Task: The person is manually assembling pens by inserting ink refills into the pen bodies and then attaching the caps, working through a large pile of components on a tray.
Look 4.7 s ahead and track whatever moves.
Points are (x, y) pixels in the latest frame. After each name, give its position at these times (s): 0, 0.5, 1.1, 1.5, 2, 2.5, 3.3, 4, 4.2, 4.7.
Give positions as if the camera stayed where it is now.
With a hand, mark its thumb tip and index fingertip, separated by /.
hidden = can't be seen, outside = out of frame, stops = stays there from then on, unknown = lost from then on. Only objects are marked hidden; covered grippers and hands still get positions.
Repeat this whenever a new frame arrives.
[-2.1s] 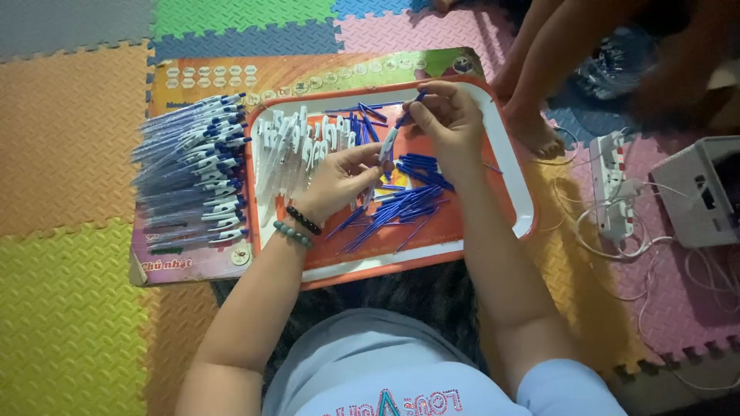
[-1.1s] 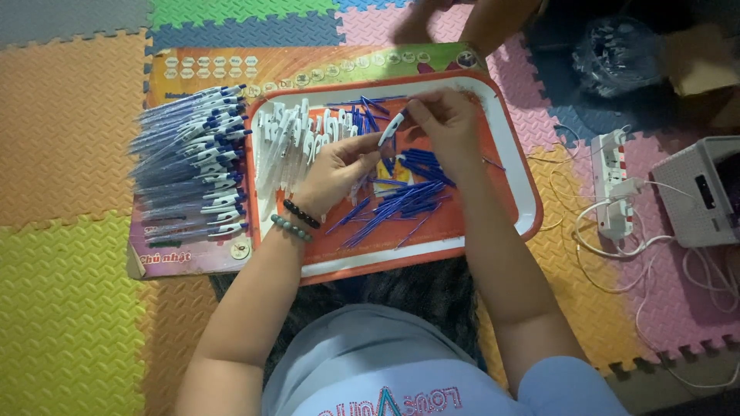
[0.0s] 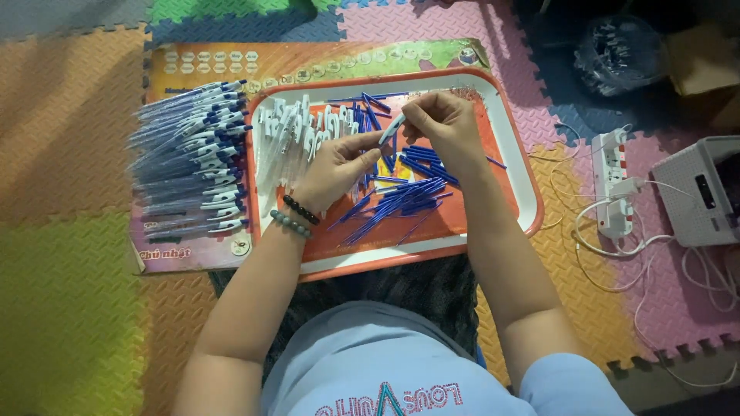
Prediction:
clear pen barrel with white clip: (388, 134) (392, 132) (255, 149) hidden hidden hidden hidden hidden hidden hidden
left hand: (379, 154)/(385, 130) (382, 153)/(390, 131) (231, 174)/(250, 147) (185, 200)/(197, 188) (259, 166)/(258, 157) (279, 159)/(271, 149) (379, 164)/(374, 113) (379, 172)/(386, 139) (378, 172)/(387, 138) (367, 155)/(371, 118)
right hand: (408, 105)/(406, 112) (413, 106)/(408, 107) (426, 93)/(425, 95) (481, 97)/(482, 95) (465, 120)/(467, 118) (456, 127)/(450, 118) (415, 120)/(417, 106) (411, 108)/(413, 104) (406, 114)/(406, 112) (391, 134)/(393, 132)

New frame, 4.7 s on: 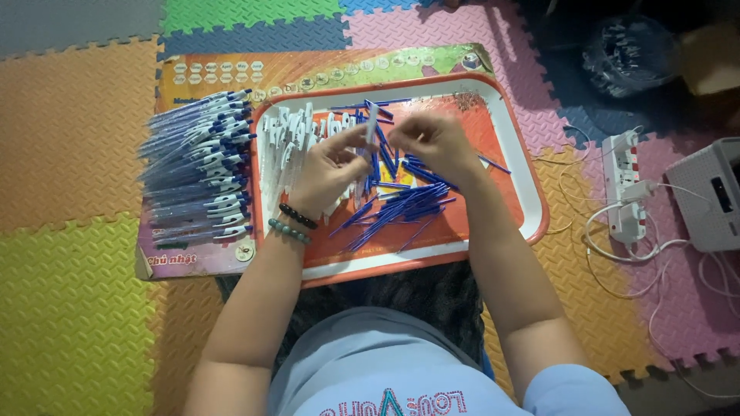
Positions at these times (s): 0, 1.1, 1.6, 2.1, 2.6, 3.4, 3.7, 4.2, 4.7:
clear pen barrel with white clip: (369, 141) (332, 117) (378, 154) (385, 158) (386, 153) (364, 139) (364, 139) (383, 154) (387, 151)
thin blue ink refill: hidden hidden (418, 110) (430, 99) (404, 113) hidden hidden hidden hidden
left hand: (367, 159)/(371, 122) (336, 137)/(328, 102) (373, 176)/(384, 138) (376, 182)/(389, 147) (372, 176)/(385, 139) (360, 157)/(362, 116) (362, 157)/(362, 119) (376, 178)/(387, 143) (375, 177)/(385, 139)
right hand: (390, 138)/(392, 136) (366, 180)/(363, 170) (424, 100)/(441, 69) (449, 86)/(467, 62) (402, 109)/(408, 91) (400, 156)/(396, 155) (400, 168)/(402, 157) (415, 105)/(426, 86) (410, 106)/(417, 93)

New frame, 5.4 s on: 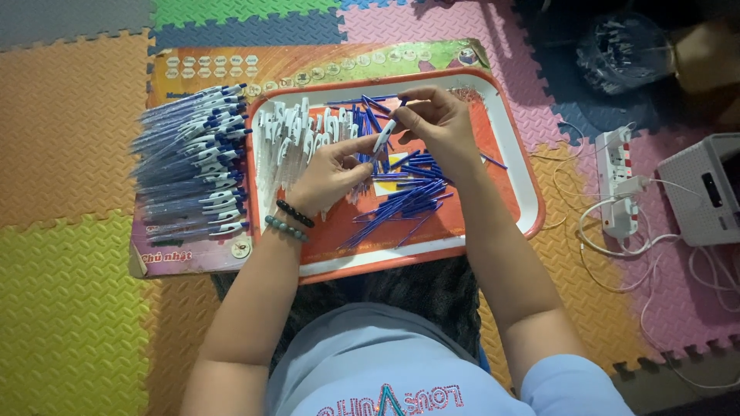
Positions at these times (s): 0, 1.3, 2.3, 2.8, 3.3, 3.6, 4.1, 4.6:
clear pen barrel with white clip: (380, 143) (380, 139) (373, 140) (369, 147) (370, 149) (368, 148) (367, 139) (296, 130)
blue pen plunger cap: (401, 107) hidden (390, 118) (388, 128) (388, 129) (387, 127) (385, 119) hidden
left hand: (368, 169)/(379, 134) (369, 164)/(376, 133) (367, 155)/(371, 136) (368, 159)/(371, 145) (365, 160)/(371, 145) (365, 159)/(370, 143) (363, 153)/(369, 137) (295, 147)/(302, 125)
right hand: (401, 108)/(402, 95) (399, 112)/(396, 118) (415, 104)/(417, 99) (446, 130)/(451, 123) (445, 134)/(451, 131) (443, 134)/(447, 131) (441, 131)/(442, 130) (438, 130)/(439, 125)

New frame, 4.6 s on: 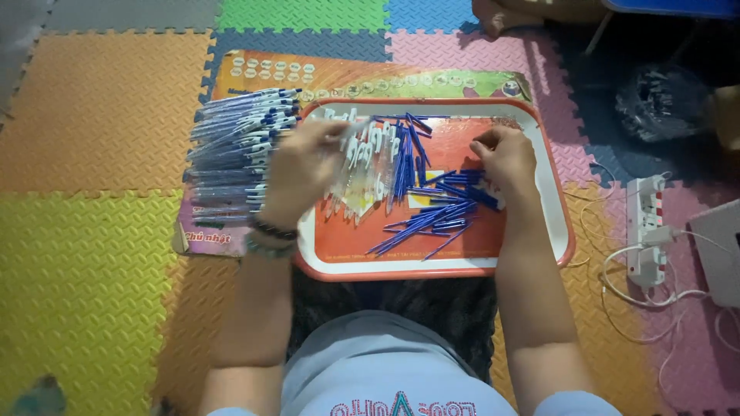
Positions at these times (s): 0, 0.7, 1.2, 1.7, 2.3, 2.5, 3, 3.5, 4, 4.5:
clear pen barrel with white clip: hidden hidden hidden hidden (394, 130) (423, 147) (427, 154) (429, 157) (430, 152) (427, 150)
left hand: (341, 148)/(351, 128) (242, 183)/(255, 170) (277, 163)/(279, 152) (325, 165)/(319, 156) (392, 146)/(391, 128) (420, 160)/(425, 135) (421, 174)/(429, 148) (419, 177)/(430, 152) (421, 170)/(428, 144) (421, 167)/(427, 144)
right hand: (475, 149)/(476, 143) (473, 138)/(473, 132) (475, 134)/(476, 126) (468, 134)/(471, 131) (470, 123)/(473, 111) (460, 127)/(461, 119) (453, 126)/(454, 120) (452, 125)/(453, 120) (451, 126)/(447, 125) (450, 126)/(443, 126)

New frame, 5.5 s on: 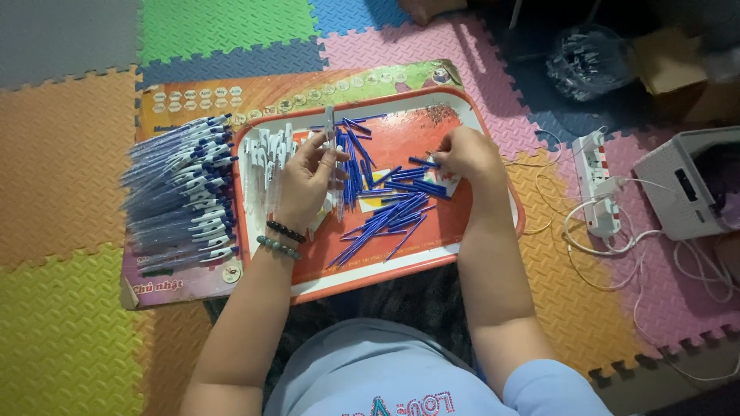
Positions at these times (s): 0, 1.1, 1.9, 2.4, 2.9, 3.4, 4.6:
clear pen barrel with white clip: (331, 141) (343, 145) (357, 158) (359, 159) (359, 158) (362, 161) (289, 138)
thin blue ink refill: hidden (390, 117) (400, 119) (403, 119) (403, 119) (387, 133) hidden
left hand: (331, 150)/(331, 131) (338, 153)/(352, 155) (351, 171)/(361, 157) (352, 171)/(361, 158) (352, 171)/(362, 157) (352, 174)/(362, 156) (292, 144)/(302, 153)
right hand: (438, 161)/(439, 160) (420, 99)/(420, 93) (429, 95)/(429, 82) (435, 93)/(437, 82) (433, 94)/(433, 82) (393, 120)/(401, 111) (418, 165)/(404, 161)

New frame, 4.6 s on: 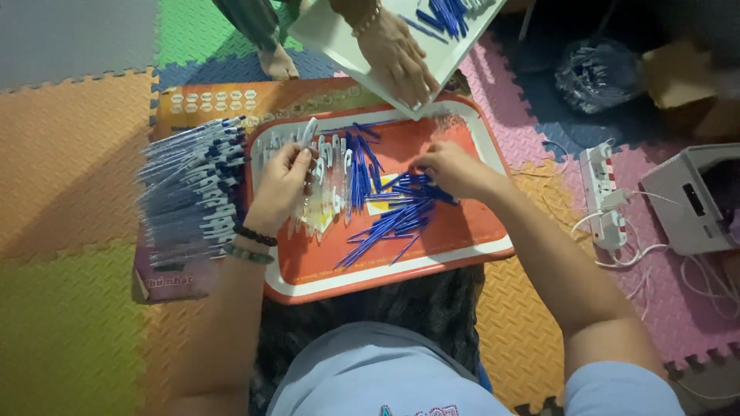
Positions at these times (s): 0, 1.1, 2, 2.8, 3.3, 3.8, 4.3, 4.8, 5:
clear pen barrel with white clip: (304, 142) (289, 153) (305, 160) (317, 140) (354, 154) (364, 162) (366, 167) (368, 161) (368, 161)
left hand: (306, 148)/(316, 157) (291, 162)/(302, 161) (305, 173)/(314, 167) (318, 153)/(330, 140) (354, 165)/(353, 145) (358, 177)/(362, 157) stops
right hand: (427, 172)/(413, 168) (422, 174)/(423, 168) (466, 185)/(466, 175) (384, 251)/(382, 242) (384, 127)/(379, 105) (398, 115)/(404, 105) (387, 125)/(395, 108) (382, 130)/(385, 116) (389, 126)/(387, 123)

